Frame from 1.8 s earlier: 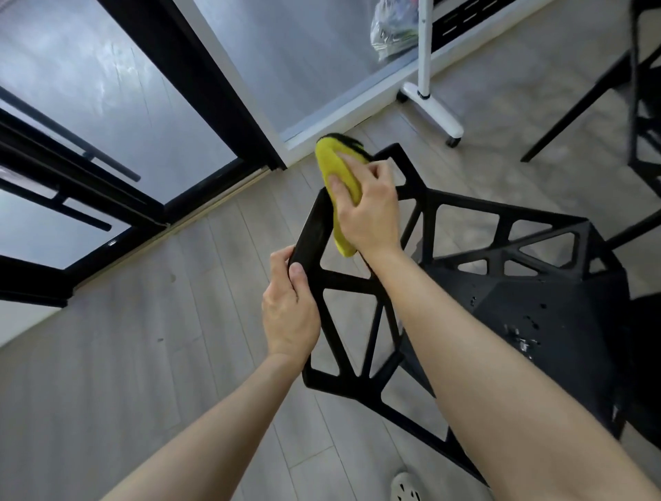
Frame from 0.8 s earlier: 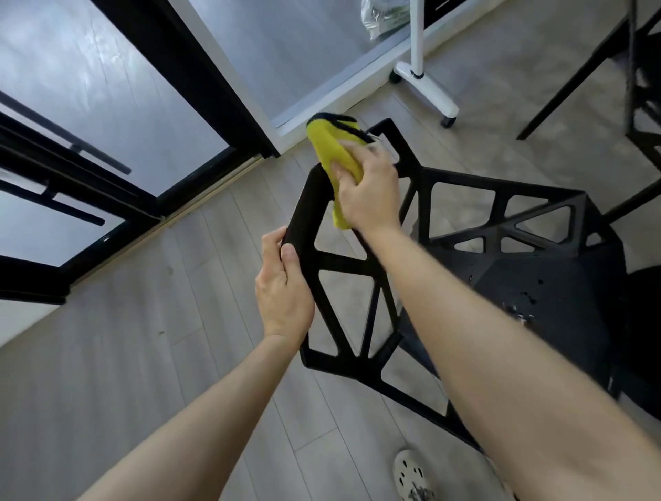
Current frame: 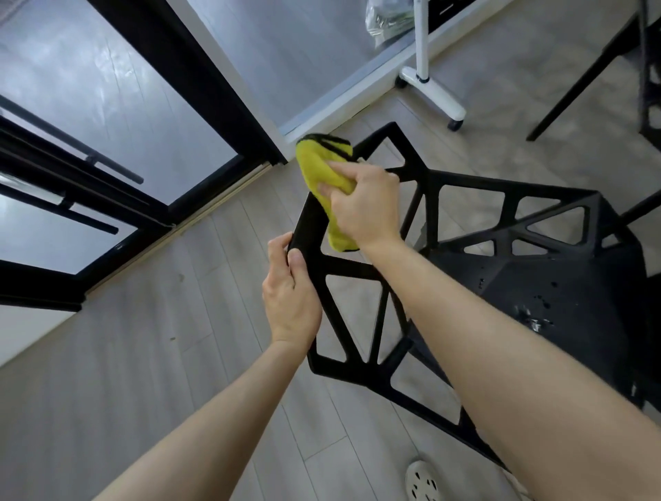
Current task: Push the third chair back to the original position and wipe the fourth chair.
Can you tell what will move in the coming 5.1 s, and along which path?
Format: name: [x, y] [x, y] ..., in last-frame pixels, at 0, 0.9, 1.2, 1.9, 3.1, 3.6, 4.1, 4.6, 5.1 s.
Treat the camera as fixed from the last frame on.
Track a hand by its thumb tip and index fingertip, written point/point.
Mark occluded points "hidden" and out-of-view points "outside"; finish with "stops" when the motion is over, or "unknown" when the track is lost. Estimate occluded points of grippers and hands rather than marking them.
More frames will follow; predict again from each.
yellow cleaning cloth with black trim: [327, 181] [299, 214] [385, 146] [440, 174] [422, 173] [378, 186] [374, 241] [405, 236] [408, 270]
left hand: [290, 251]/[298, 240] [288, 252]/[300, 248] [291, 250]/[302, 238] [352, 141]/[370, 147] [351, 144]/[368, 155] [348, 143]/[369, 157] [348, 142]/[367, 153] stops
right hand: [321, 185]/[325, 162] [300, 235]/[298, 208] [387, 151]/[389, 130] [452, 168]/[466, 159] [423, 185]/[431, 166] [375, 198]/[380, 167] [377, 254]/[379, 224] [406, 268]/[401, 238] [418, 286]/[423, 263]

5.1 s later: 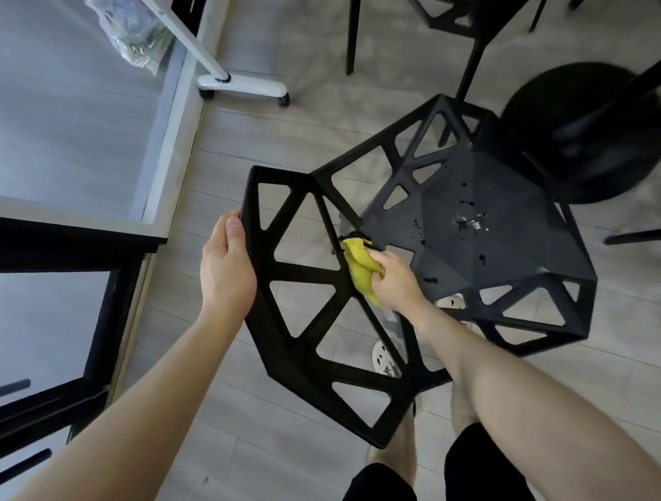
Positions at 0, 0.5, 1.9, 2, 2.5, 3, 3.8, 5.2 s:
yellow cleaning cloth with black trim: [360, 265] [354, 271] [345, 294] [334, 311] [293, 319] [338, 365] [357, 366] [281, 355]
left hand: [227, 219]/[248, 211] [228, 219]/[248, 213] [230, 218]/[250, 211] [230, 218]/[252, 212] [231, 217]/[257, 212] [232, 217]/[254, 208] [238, 337]/[263, 332] [267, 358]/[260, 358]
right hand: [379, 272]/[366, 250] [370, 290]/[359, 269] [365, 305]/[343, 282] [356, 319]/[333, 294] [336, 335]/[293, 309] [384, 394]/[335, 374] [403, 396]/[352, 364] [320, 379]/[273, 337]

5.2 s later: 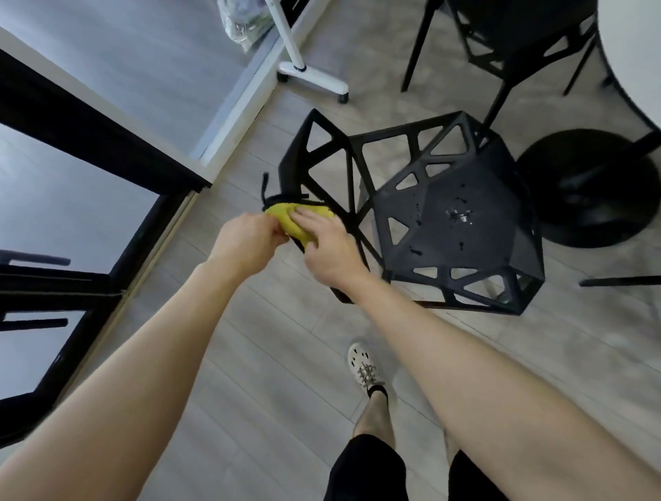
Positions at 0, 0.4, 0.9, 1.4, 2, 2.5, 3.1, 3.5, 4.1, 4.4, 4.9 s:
yellow cleaning cloth with black trim: [296, 219] [365, 285] [347, 264] [375, 210] [368, 262] [366, 289] [397, 311] [414, 261] [444, 177] [517, 143] [492, 152]
left hand: [284, 232]/[278, 234] [294, 240]/[289, 251] [296, 246]/[312, 252] [287, 259]/[306, 248] [289, 259]/[308, 244] [290, 257]/[309, 245] [291, 257]/[306, 246] [289, 227]/[275, 206] [401, 117]/[405, 122] [430, 121]/[428, 133] [433, 121]/[433, 130]
right hand: [316, 242]/[295, 208] [376, 297]/[365, 264] [363, 286]/[345, 257] [376, 214]/[369, 197] [380, 267]/[362, 249] [384, 299]/[361, 278] [391, 301]/[389, 299] [431, 266]/[416, 244] [455, 178]/[458, 163] [499, 153]/[511, 144] [506, 161]/[520, 151]

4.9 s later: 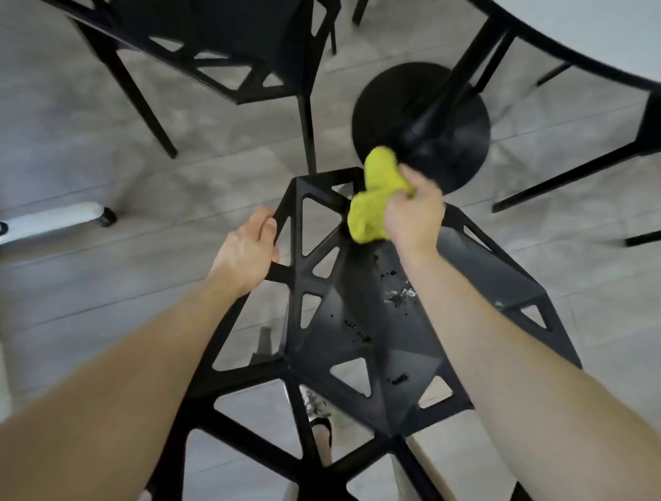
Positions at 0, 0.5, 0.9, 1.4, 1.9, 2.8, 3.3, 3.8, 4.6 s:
yellow cleaning cloth with black trim: [375, 196] [367, 153] [349, 193] [343, 201] [335, 289] [305, 181] [307, 179] [366, 190] [314, 257]
left hand: [269, 216]/[279, 222] [267, 219]/[279, 227] [267, 218]/[280, 226] [267, 219]/[278, 229] [265, 220]/[278, 228] [265, 220]/[272, 235] stops
right hand: [405, 199]/[405, 172] [379, 181]/[379, 150] [379, 219]/[352, 192] [381, 209]/[365, 179] [360, 303]/[346, 276] [300, 212]/[290, 174] [304, 204]/[298, 172] [399, 194]/[398, 160] [308, 295]/[302, 258]

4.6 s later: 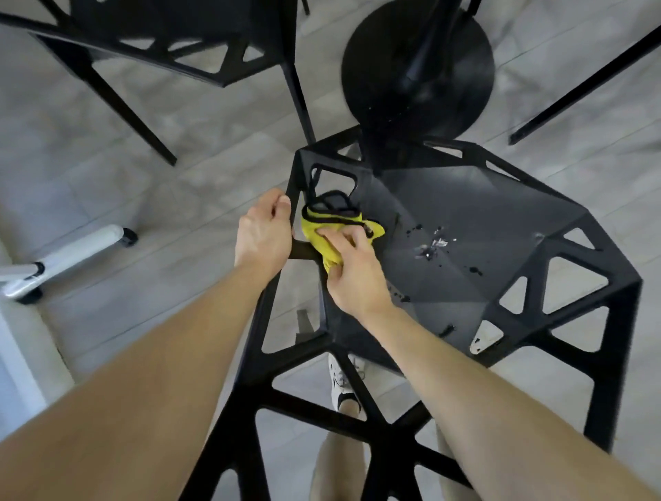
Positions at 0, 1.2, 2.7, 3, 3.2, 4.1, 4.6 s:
yellow cleaning cloth with black trim: [335, 227] [331, 269] [343, 298] [349, 260] [344, 273] [353, 316] [344, 294]
left hand: [280, 196]/[290, 213] [275, 196]/[282, 213] [278, 197]/[288, 209] [260, 235]/[275, 247] [255, 305]/[273, 315] [257, 300]/[276, 310] [257, 302]/[277, 311]
right hand: [337, 266]/[322, 231] [339, 265]/[338, 242] [355, 335]/[334, 322] [383, 260]/[364, 232] [346, 307]/[326, 279] [346, 333]/[345, 321] [365, 286]/[353, 256]

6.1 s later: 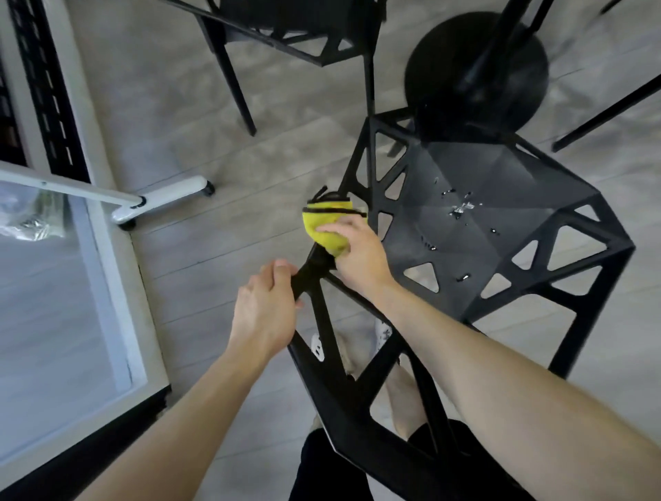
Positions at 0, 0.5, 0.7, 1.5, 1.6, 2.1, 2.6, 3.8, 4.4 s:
yellow cleaning cloth with black trim: [330, 222] [342, 263] [366, 267] [377, 251] [378, 251] [437, 145] [441, 124] [376, 245] [391, 265]
left hand: [280, 265]/[300, 274] [272, 260]/[299, 273] [272, 258]/[298, 273] [341, 164]/[332, 180] [346, 151]/[340, 167] [347, 155]/[345, 168] [346, 156]/[346, 170] [321, 207]/[327, 219] [305, 231]/[302, 239]
right hand: [343, 256]/[318, 234] [365, 282]/[336, 265] [387, 282]/[363, 263] [385, 282]/[369, 256] [381, 285]/[364, 258] [435, 170]/[428, 149] [433, 147]/[431, 115] [377, 271]/[366, 247] [399, 291]/[379, 280]

